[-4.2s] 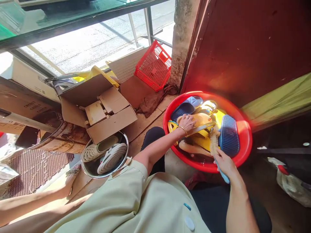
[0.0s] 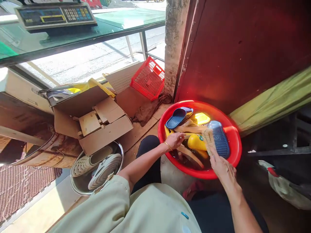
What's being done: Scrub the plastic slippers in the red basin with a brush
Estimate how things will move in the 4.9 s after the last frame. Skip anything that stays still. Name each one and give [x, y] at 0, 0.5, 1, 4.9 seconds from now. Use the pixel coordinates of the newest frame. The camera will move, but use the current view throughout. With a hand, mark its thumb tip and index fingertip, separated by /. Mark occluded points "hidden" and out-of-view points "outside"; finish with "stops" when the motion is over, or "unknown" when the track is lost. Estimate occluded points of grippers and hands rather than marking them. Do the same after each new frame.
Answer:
right hand: [212, 159]/[212, 149] [209, 155]/[210, 148] [208, 157]/[210, 149] [207, 153]/[209, 148]

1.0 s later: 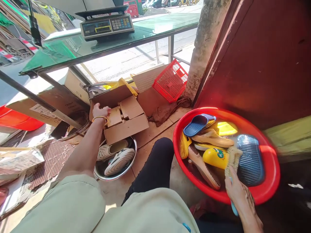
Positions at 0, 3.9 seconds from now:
left hand: [112, 100]/[113, 102] [206, 157]/[206, 157]

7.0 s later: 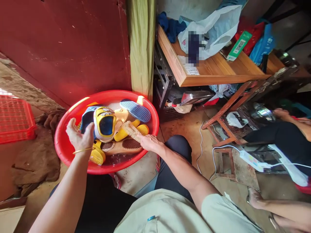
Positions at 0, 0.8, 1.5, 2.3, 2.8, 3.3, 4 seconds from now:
scrub brush with light blue handle: [134, 132] [125, 131] [130, 111] [109, 126] [116, 122] [129, 122] [137, 127]
yellow clog with green charm: [124, 131] [124, 131] [120, 129] [100, 131] [106, 132] [86, 127] [101, 124]
yellow and white cartoon slipper: [104, 123] [105, 108] stops
left hand: [98, 124]/[89, 119] [119, 133]/[116, 129] [114, 140]/[118, 129] [96, 124]/[99, 122] [103, 125]/[108, 126] [61, 127]/[78, 120] [123, 135]/[128, 128]
right hand: [143, 142]/[137, 134] [139, 139]/[133, 131] [134, 132]/[134, 114] [119, 141]/[121, 128] [126, 135]/[121, 126] [136, 135]/[133, 127] [147, 136]/[142, 129]

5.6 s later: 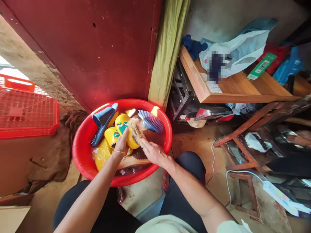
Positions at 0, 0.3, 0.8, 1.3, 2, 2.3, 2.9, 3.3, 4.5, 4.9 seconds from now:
scrub brush with light blue handle: [137, 131] [132, 129] [136, 145] [147, 128] [142, 139] [142, 137] [138, 132] [135, 137] [140, 132] [148, 134]
tan slipper with brown tread: [131, 162] [131, 162] [131, 162] [131, 162] [137, 161] [137, 161] [120, 150] hidden [140, 152] [136, 151]
yellow clog with green charm: [125, 127] [128, 130] [132, 134] [136, 138] [153, 146] stops
right hand: [145, 148]/[142, 138] [143, 148]/[139, 138] [143, 156]/[138, 147] [148, 143]/[146, 134] [153, 149]/[148, 141] [152, 147]/[147, 139] [145, 150]/[141, 139] [144, 152]/[140, 142] [147, 148]/[144, 137] [154, 148]/[151, 138]

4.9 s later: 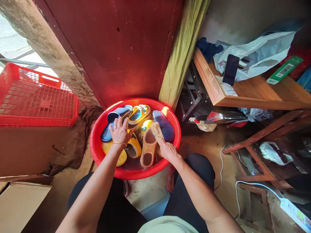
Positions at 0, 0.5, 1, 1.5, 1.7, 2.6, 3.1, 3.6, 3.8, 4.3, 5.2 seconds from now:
scrub brush with light blue handle: [157, 133] [158, 133] [151, 130] [156, 131] [147, 127] [136, 141] [142, 141] [145, 130] [147, 126] [146, 136] [137, 141]
blue slide slipper: [115, 120] [117, 122] [118, 125] [125, 121] [128, 130] [133, 125] [134, 125] [135, 124] [142, 134] [148, 135] [148, 135]
yellow clog with green charm: [133, 145] [133, 145] [133, 145] [133, 145] [133, 145] [133, 145] [133, 145] [133, 145] [133, 145] [124, 137] [129, 133]
left hand: [134, 130]/[130, 122] [126, 134]/[123, 129] [131, 144]/[129, 133] [138, 137]/[130, 129] [140, 145]/[137, 136] [127, 138]/[130, 138] unknown
right hand: [162, 147]/[160, 138] [161, 145]/[160, 136] [155, 142]/[154, 133] [156, 138]/[158, 132] [150, 142]/[151, 132] [144, 151]/[141, 143] [147, 151]/[144, 143] unknown

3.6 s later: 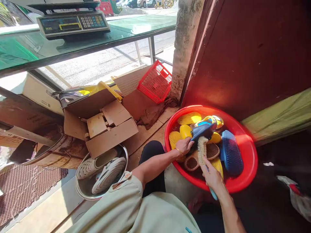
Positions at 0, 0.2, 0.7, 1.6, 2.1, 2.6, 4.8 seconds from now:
scrub brush with light blue handle: [210, 144] [215, 142] [207, 148] [199, 147] [208, 137] [212, 143] [195, 140]
blue slide slipper: [203, 132] [204, 144] [209, 149] stops
yellow clog with green charm: [186, 132] [186, 132] [189, 135] [197, 136] [202, 137] hidden [216, 133]
left hand: [194, 143]/[193, 143] [202, 159]/[204, 152] [186, 142]/[181, 130] unknown

